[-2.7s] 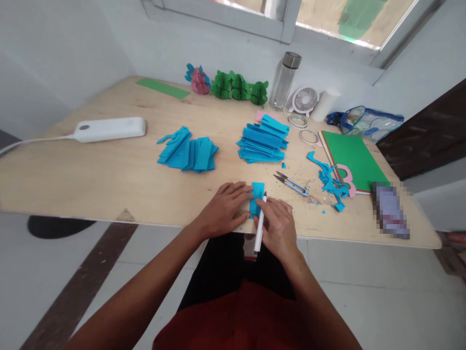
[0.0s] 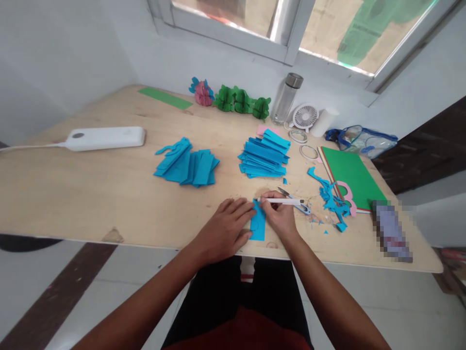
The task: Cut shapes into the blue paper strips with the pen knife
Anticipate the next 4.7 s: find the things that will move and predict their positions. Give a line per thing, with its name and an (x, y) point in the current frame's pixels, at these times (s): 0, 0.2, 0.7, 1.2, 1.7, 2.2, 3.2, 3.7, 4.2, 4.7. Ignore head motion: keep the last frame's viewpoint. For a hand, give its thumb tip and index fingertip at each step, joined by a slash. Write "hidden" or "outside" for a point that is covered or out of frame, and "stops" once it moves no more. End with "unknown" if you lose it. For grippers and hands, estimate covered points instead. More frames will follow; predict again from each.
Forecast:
white pen knife: (282, 201) (280, 202) (278, 201) (277, 202) (277, 203) (277, 205) (281, 209) (283, 214) (286, 219) (287, 225)
right hand: (262, 199)/(261, 201) (261, 200)/(260, 201) (260, 200)/(259, 202) (260, 201)/(259, 202) (261, 201)/(260, 203) (261, 203)/(259, 206) (265, 207)/(262, 209) (266, 210)/(264, 212) (269, 215)/(266, 216) (269, 219)/(267, 220)

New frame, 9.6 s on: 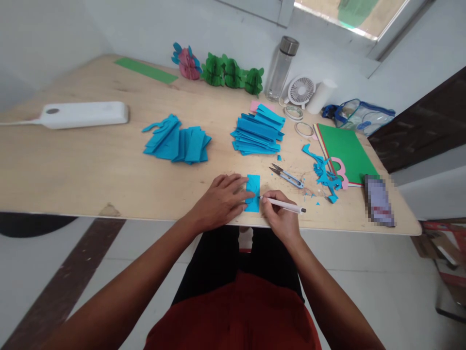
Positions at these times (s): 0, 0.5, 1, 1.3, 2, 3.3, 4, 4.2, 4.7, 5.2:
white pen knife: (283, 204) (282, 201) (283, 204) (282, 205) (283, 210) (287, 216) (274, 221) stops
right hand: (265, 199)/(262, 202) (263, 198)/(261, 200) (264, 199)/(262, 201) (264, 200)/(262, 202) (265, 204)/(262, 206) (265, 209)/(263, 210) (254, 214)/(251, 217) stops

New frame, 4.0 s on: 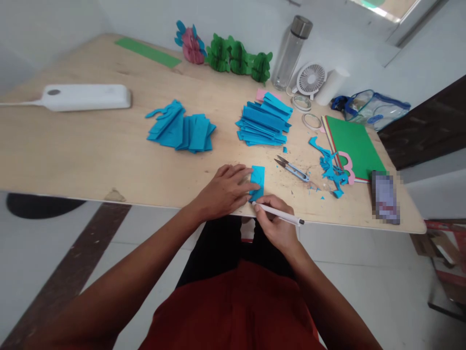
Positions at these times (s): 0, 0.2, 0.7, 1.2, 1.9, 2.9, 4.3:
white pen knife: (278, 213) (278, 213) (279, 212) (279, 212) (281, 212) (280, 213) (289, 212)
right hand: (258, 206)/(255, 209) (258, 205)/(254, 208) (259, 205)/(255, 208) (259, 205)/(255, 208) (259, 205)/(255, 208) (261, 205)/(256, 208) (268, 204)/(265, 205)

